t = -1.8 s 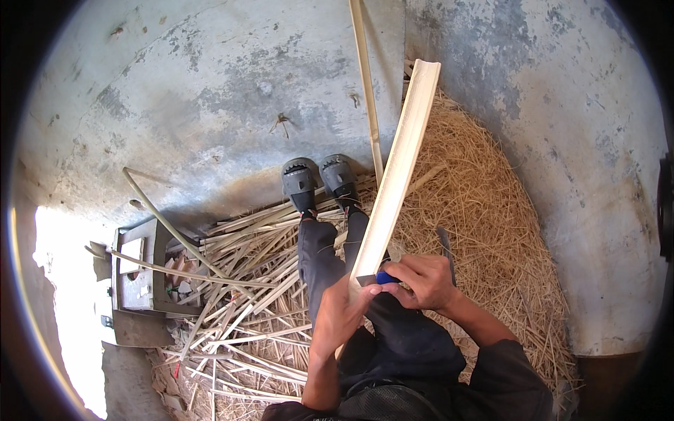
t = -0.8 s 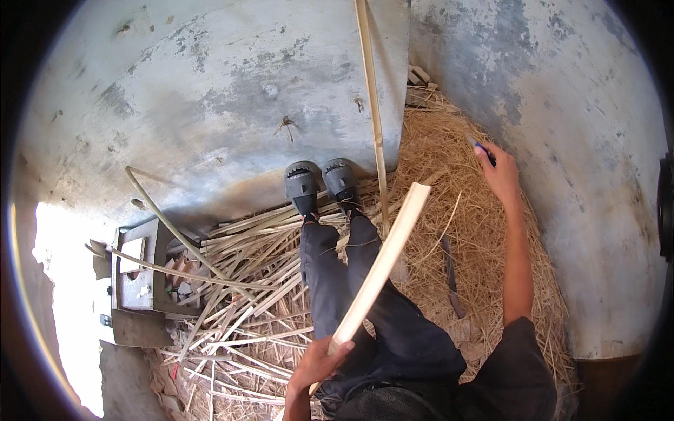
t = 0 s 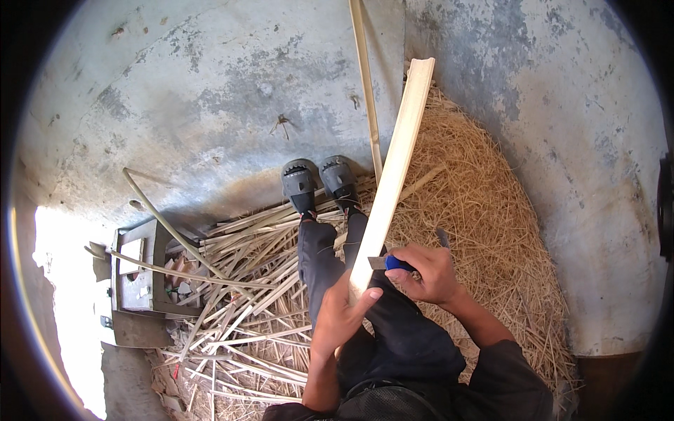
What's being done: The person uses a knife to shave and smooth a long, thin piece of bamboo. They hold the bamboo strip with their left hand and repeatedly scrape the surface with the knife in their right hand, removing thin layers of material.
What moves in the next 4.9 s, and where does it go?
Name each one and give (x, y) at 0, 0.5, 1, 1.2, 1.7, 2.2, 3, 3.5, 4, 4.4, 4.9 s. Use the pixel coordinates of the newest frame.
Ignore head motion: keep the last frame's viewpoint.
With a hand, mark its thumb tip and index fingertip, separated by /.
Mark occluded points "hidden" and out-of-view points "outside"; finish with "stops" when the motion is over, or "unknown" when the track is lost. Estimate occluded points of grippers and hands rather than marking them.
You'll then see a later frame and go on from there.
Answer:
wide split bamboo strip: (386, 200) (386, 201) (385, 206) (383, 231) (382, 282) (375, 230) (386, 228) (389, 214) (386, 214) (386, 213) (395, 249)
blue-handled utility knife: (397, 264) (387, 276) (390, 270) (420, 223) (476, 154) (409, 248) (420, 230) (387, 278) (386, 276) (386, 275) (447, 199)
left hand: (378, 287)/(368, 269) (385, 280)/(361, 278) (375, 278)/(358, 283) (373, 293)/(356, 300) (366, 335)/(348, 340) (369, 293)/(348, 297) (374, 287)/(356, 297) (376, 283)/(355, 293) (370, 282)/(353, 294) (368, 284)/(353, 295) (372, 307)/(358, 318)
right hand: (384, 274)/(390, 256) (380, 285)/(387, 265) (386, 274)/(392, 259) (407, 232)/(415, 220) (464, 153)/(465, 155) (401, 252)/(408, 237) (406, 240)/(416, 226) (380, 287)/(386, 269) (379, 282)/(386, 267) (378, 282)/(386, 266) (429, 207)/(438, 198)

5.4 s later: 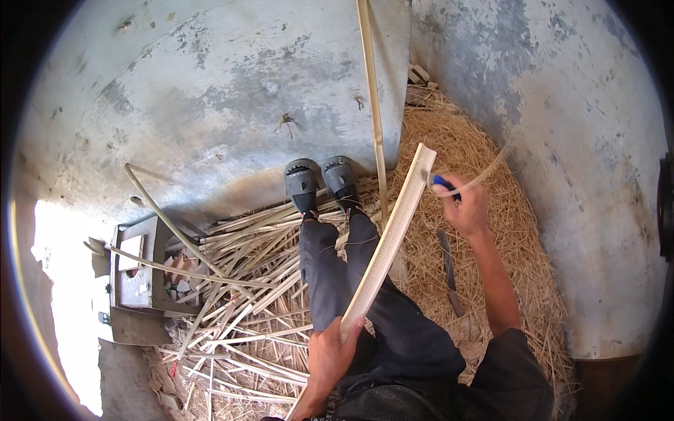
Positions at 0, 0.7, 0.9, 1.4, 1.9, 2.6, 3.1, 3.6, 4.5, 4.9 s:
wide split bamboo strip: (381, 263) (366, 236) (377, 223) (422, 223) (445, 238) (440, 236) (445, 231) (426, 200) (403, 211) (401, 243)
blue-handled utility knife: (443, 184) (447, 238) (441, 242) (457, 255) (468, 264) (462, 263) (463, 259) (429, 274) (412, 271) (443, 226)
left hand: (360, 321)/(347, 330) (352, 300)/(351, 306) (363, 290)/(360, 307) (396, 298)/(392, 308) (409, 309)/(400, 315) (404, 307)/(393, 315) (410, 298)/(399, 300) (412, 290)/(385, 280) (396, 283)/(385, 285) (388, 312)/(376, 313)
right hand: (436, 182)/(441, 176) (439, 241)/(444, 240) (434, 243)/(429, 245) (437, 259)/(431, 250) (444, 265)/(440, 258) (437, 266)/(435, 258) (438, 262)/(438, 254) (417, 281)/(423, 263) (405, 279)/(413, 263) (437, 226)/(444, 215)

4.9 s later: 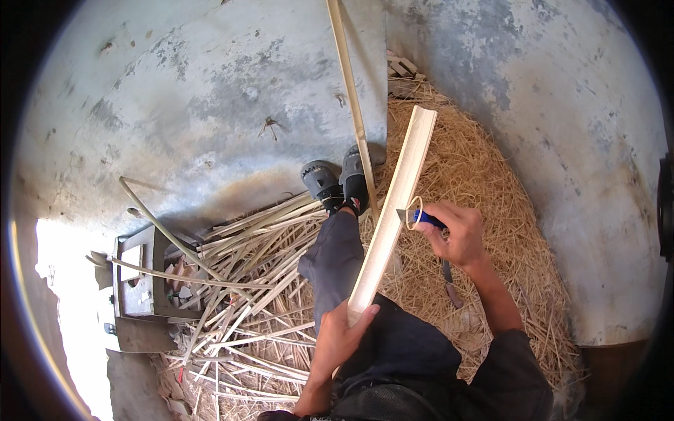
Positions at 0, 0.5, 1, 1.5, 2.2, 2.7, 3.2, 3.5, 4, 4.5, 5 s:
wide split bamboo strip: (384, 238) (378, 283) (375, 217) (413, 209) (407, 186) (403, 181) (398, 184) (392, 189) (389, 220) (395, 206) (386, 211)
blue-handled utility knife: (424, 218) (482, 148) (451, 201) (441, 209) (397, 274) (396, 274) (397, 272) (391, 272) (428, 231) (394, 270) (392, 268)
left hand: (374, 308)/(364, 309) (357, 342)/(346, 350) (364, 288)/(366, 291) (378, 291)/(383, 284) (365, 284)/(376, 296) (366, 278)/(375, 289) (368, 284)/(374, 296) (364, 286)/(369, 300) (359, 303)/(367, 315) (364, 296)/(371, 310) (359, 303)/(364, 319)
right hand: (417, 219)/(425, 206) (470, 149)/(474, 155) (434, 204)/(425, 200) (413, 214)/(410, 212) (388, 285)/(396, 264) (383, 286)/(393, 266) (386, 284)/(394, 264) (385, 282)/(393, 263) (416, 240)/(423, 224) (385, 280)/(394, 262) (385, 274)/(394, 256)

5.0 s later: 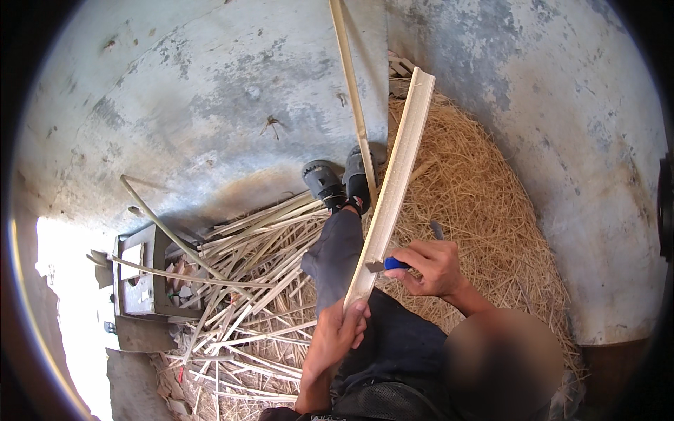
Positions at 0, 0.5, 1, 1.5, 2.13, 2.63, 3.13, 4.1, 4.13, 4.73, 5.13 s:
wide split bamboo strip: (388, 208) (382, 229) (396, 287) (387, 229) (414, 226) (413, 225) (399, 196) (446, 249) (432, 236) (408, 207) (404, 209)
blue-handled utility knife: (394, 264) (414, 230) (482, 156) (455, 205) (447, 211) (451, 205) (403, 277) (465, 186) (476, 204) (400, 275) (399, 272)
left hand: (360, 300)/(365, 316) (355, 316)/(360, 330) (354, 350)/(354, 364) (357, 311)/(362, 327) (358, 297)/(372, 329) (380, 313)/(377, 312) (374, 290)/(370, 282) (394, 326)/(384, 318) (390, 322)/(380, 314) (386, 288)/(371, 283) (382, 286)/(368, 289)
right hand: (386, 270)/(396, 252) (403, 236)/(411, 222) (471, 151)/(472, 153) (440, 207)/(435, 206) (432, 211)/(418, 193) (430, 210)/(418, 183) (389, 290)/(399, 270) (458, 194)/(458, 192) (459, 195)/(458, 192) (388, 286)/(397, 266) (389, 281)/(396, 264)

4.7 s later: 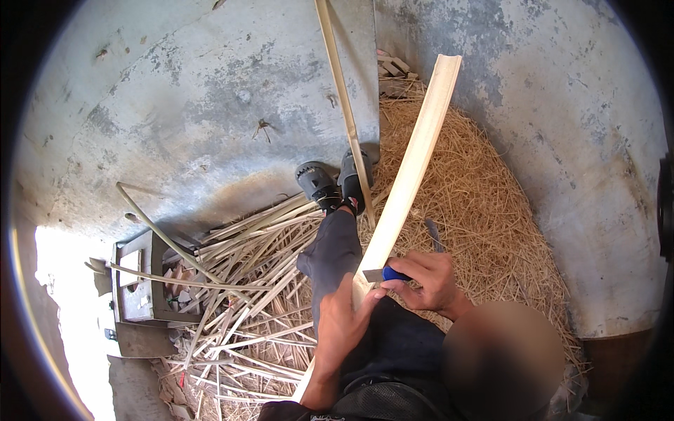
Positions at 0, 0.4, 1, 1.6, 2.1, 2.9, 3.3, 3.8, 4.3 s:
wide split bamboo strip: (399, 205) (395, 207) (399, 238) (385, 264) (371, 212) (394, 194) (386, 199) (403, 235) (389, 207)
blue-handled utility knife: (393, 274) (391, 271) (454, 204) (472, 159) (432, 221) (390, 265) (386, 265) (464, 178) (393, 268)
left hand: (379, 287)/(365, 282) (375, 285)/(361, 288) (369, 312)/(361, 312) (355, 329)/(349, 334) (357, 286)/(346, 296) (378, 270)/(371, 276) (371, 274)/(368, 274) (373, 307)/(364, 309) (377, 282)/(355, 288)
right hand: (381, 285)/(389, 265) (381, 280)/(388, 263) (437, 204)/(446, 196) (461, 153)/(465, 149) (418, 226)/(427, 215) (381, 274)/(386, 257) (379, 275)/(385, 258) (452, 174)/(457, 173) (382, 277)/(389, 261)

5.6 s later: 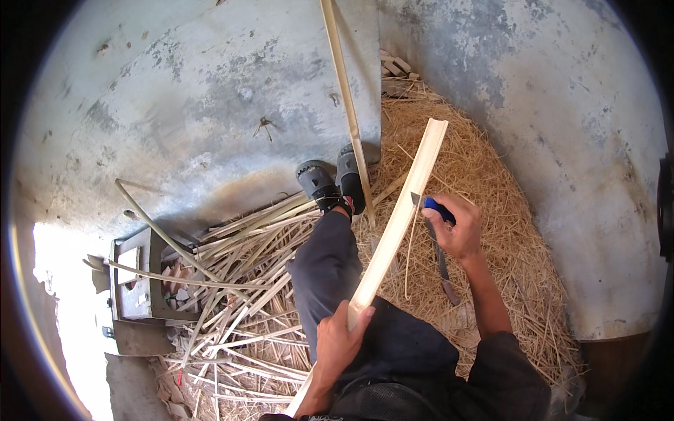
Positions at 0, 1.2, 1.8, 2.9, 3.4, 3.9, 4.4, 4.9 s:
wide split bamboo strip: (390, 242) (357, 229) (383, 190) (382, 205) (380, 229) (369, 264) (363, 230) (386, 231)
blue-handled utility knife: (437, 207) (471, 163) (417, 242) (393, 254) (420, 214) (492, 150) (468, 193) (433, 206)
left hand: (371, 309)/(353, 317) (331, 305)/(333, 329) (345, 280)/(351, 306) (366, 278)/(346, 290) (364, 301)/(343, 310) (354, 327)/(336, 334) (354, 306)/(343, 309) (372, 304)/(359, 304)
right hand: (424, 209)/(431, 199) (461, 162)/(467, 160) (404, 251)/(404, 230) (384, 265)/(391, 247) (408, 221)/(418, 208) (478, 143)/(482, 144) (462, 202)/(470, 195) (409, 212)/(406, 201)

